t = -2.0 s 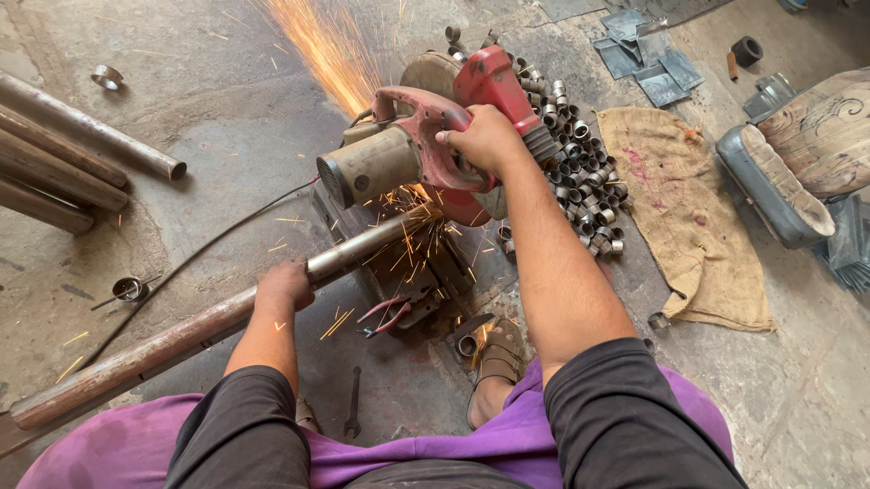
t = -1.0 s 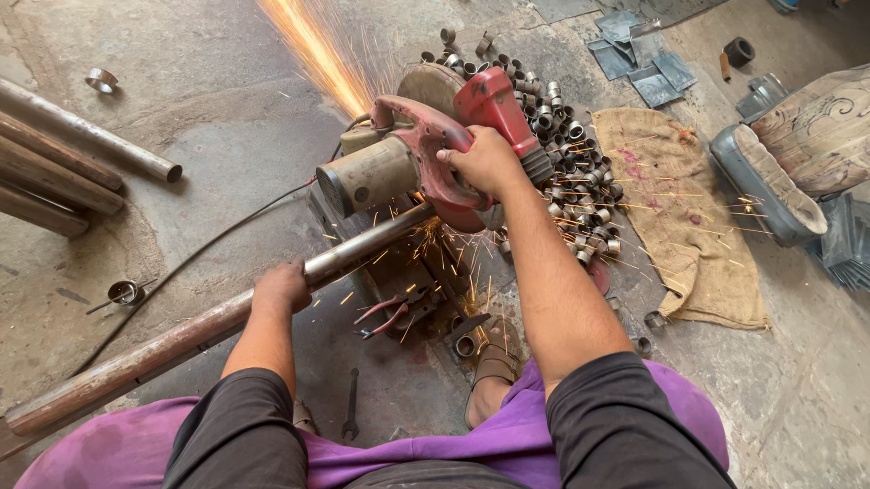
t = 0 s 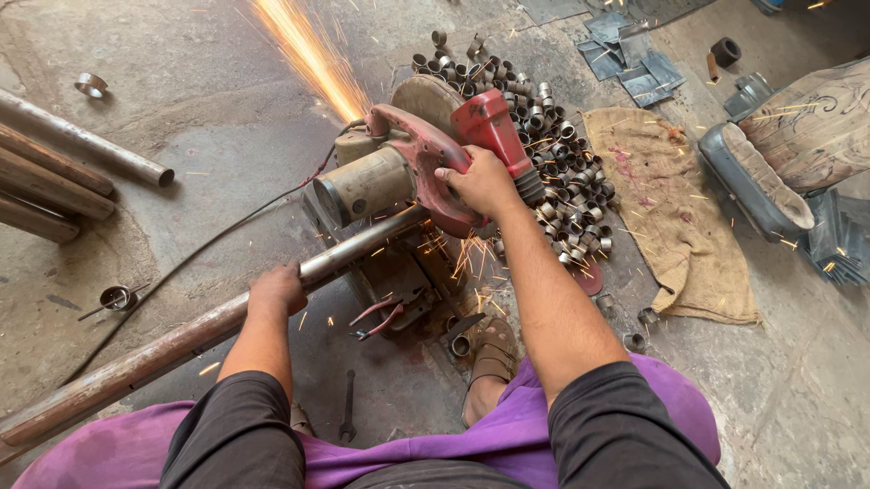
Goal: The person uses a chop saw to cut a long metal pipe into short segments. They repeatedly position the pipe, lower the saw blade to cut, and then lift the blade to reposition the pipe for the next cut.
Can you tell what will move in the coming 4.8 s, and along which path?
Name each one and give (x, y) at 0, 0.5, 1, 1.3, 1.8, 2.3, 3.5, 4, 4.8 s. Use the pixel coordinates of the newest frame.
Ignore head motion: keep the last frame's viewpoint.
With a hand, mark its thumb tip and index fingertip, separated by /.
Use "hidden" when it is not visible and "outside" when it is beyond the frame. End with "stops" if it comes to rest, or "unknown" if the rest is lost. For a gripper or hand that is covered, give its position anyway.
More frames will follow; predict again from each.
red chop saw: (423, 168) (425, 171) (425, 174) (427, 174) (427, 167) (409, 118) (396, 86) stops
red-handled pliers: (387, 312) (387, 312) (387, 312) (387, 312) (387, 312) (387, 312) (382, 310) (381, 311) (471, 255)
left hand: (297, 293)/(295, 271) (300, 293)/(296, 272) (304, 293)/(297, 272) (306, 291)/(298, 270) (298, 286)/(296, 267) (287, 286)/(291, 264) stops
right hand: (438, 173)/(453, 159) (441, 179)/(455, 165) (441, 183)/(456, 168) (442, 184)/(455, 170) (445, 187)/(455, 171) (414, 58)/(421, 38) (394, 308)/(383, 292) (392, 311)/(387, 301) (477, 260)/(467, 256)

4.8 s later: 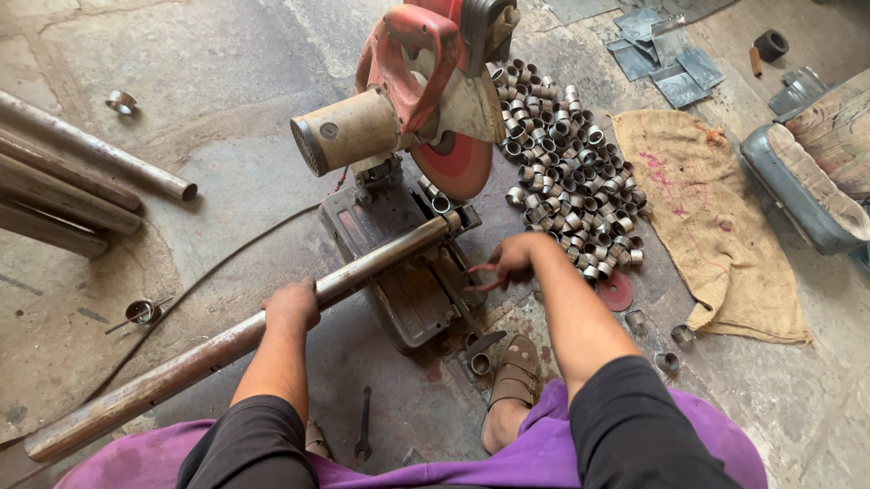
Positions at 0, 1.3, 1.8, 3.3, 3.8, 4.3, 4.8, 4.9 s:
red chop saw: (415, 107) (415, 107) (415, 107) (428, 150) (428, 159) stops
red-handled pliers: (495, 276) (444, 307) (400, 323) stops
left hand: (305, 309)/(310, 290) (304, 308)/(309, 289) (321, 297)/(319, 285) stops
right hand: (500, 281)/(490, 277) (453, 310)/(448, 301) (404, 329)/(409, 314) (442, 148)/(443, 115) (440, 162)/(447, 149) stops

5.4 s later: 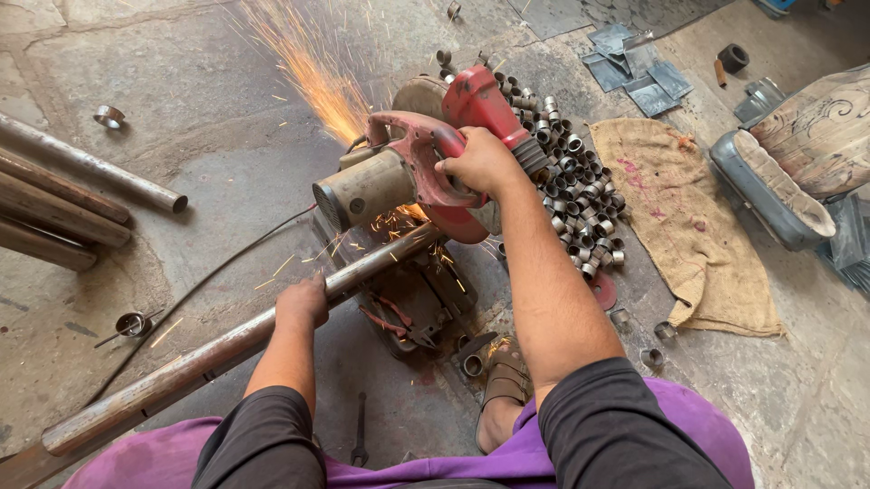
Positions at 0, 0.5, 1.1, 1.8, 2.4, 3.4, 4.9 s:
red chop saw: (421, 167) (423, 168) (422, 171) (424, 176) (425, 181) (427, 188) (428, 193)
right hand: (438, 170)/(447, 151) (439, 174)/(448, 154) (440, 180)/(449, 161) (442, 190)/(451, 169) (444, 200)/(457, 171) (449, 212)/(459, 182) (453, 220)/(465, 187)

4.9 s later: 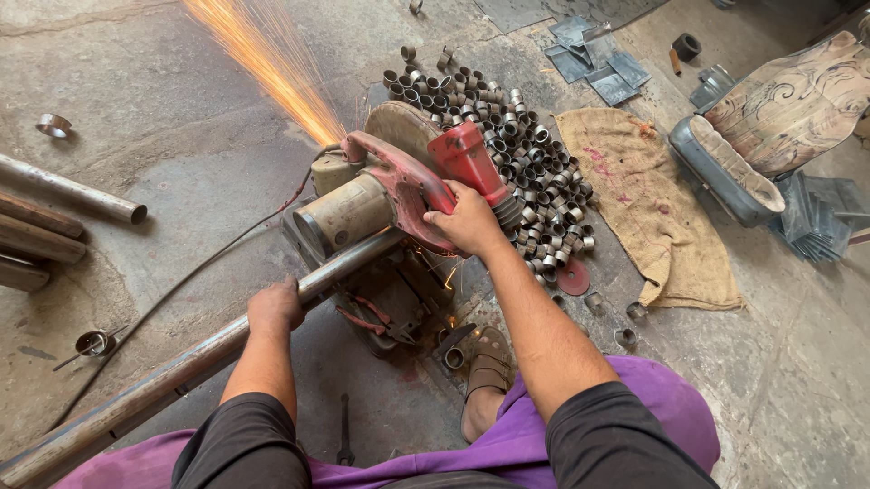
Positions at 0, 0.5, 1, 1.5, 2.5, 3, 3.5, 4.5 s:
long metal pipe: (208, 356) (214, 350) (225, 338) (223, 340) (221, 342) (220, 339) (219, 341) (227, 333)
red chop saw: (401, 192) (394, 168) (377, 129) (365, 107) stops
red-handled pliers: (378, 323) (378, 323) (378, 323) (374, 316) (392, 305) (446, 236) (430, 293) (371, 319)
left hand: (291, 302)/(291, 287) (290, 308)/(289, 286) (277, 316)/(276, 298) (271, 316)/(274, 298) (269, 317)/(274, 298) (267, 316)/(272, 295) (269, 314)/(273, 295) (285, 305)/(284, 287)
right hand: (427, 219)/(438, 185) (412, 174)/(421, 153) (364, 68)/(364, 47) (382, 344)/(384, 314) (395, 316)/(404, 300) (453, 237)/(458, 237) (447, 285)/(444, 291) (391, 323)/(395, 301)

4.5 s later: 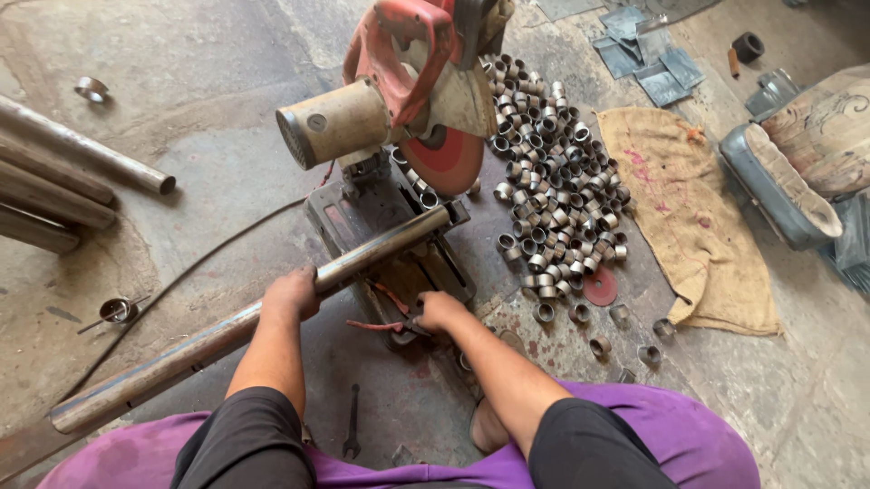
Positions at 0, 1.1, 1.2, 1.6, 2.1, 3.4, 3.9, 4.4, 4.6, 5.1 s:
red chop saw: (404, 101) (415, 145) (413, 140) (418, 154) (418, 156) (418, 157) (419, 157) (421, 160) (420, 162) (418, 167)
right hand: (414, 324)/(419, 302) (436, 138)/(468, 104) (422, 131)/(435, 87) (443, 166)/(434, 134) (441, 164)/(437, 142) (441, 165)/(439, 143) (444, 167)/(441, 144) (446, 174)/(442, 143) (446, 174)/(442, 142) (448, 184)/(444, 150)

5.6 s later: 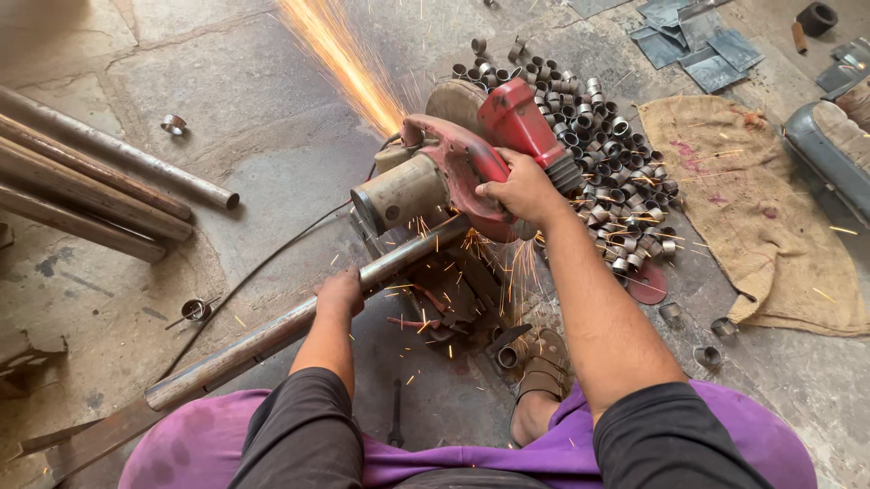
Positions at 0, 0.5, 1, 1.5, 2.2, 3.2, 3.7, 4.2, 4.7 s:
long metal pipe: (310, 312) (318, 308) (308, 310) (310, 312) (309, 312) (313, 307) (317, 299) (319, 300) (326, 296)
red chop saw: (455, 173) (463, 177) (459, 179) (461, 184) (463, 187) (454, 140) (443, 126) (442, 128) (436, 128)
left hand: (353, 297)/(354, 277) (355, 289)/(357, 267) (353, 294)/(357, 272) (355, 292)/(358, 270) (356, 289)/(360, 272) (331, 301)/(335, 282) (343, 301)/(338, 281) (344, 300)/(341, 281) (350, 296)/(345, 271)
right hand: (479, 192)/(480, 157) (484, 202)/(485, 164) (485, 206)/(488, 168) (487, 214)/(490, 175) (490, 218)/(492, 179) (464, 126)/(462, 110) (450, 99)/(449, 84) (449, 101)/(449, 86) (444, 103)/(443, 85)

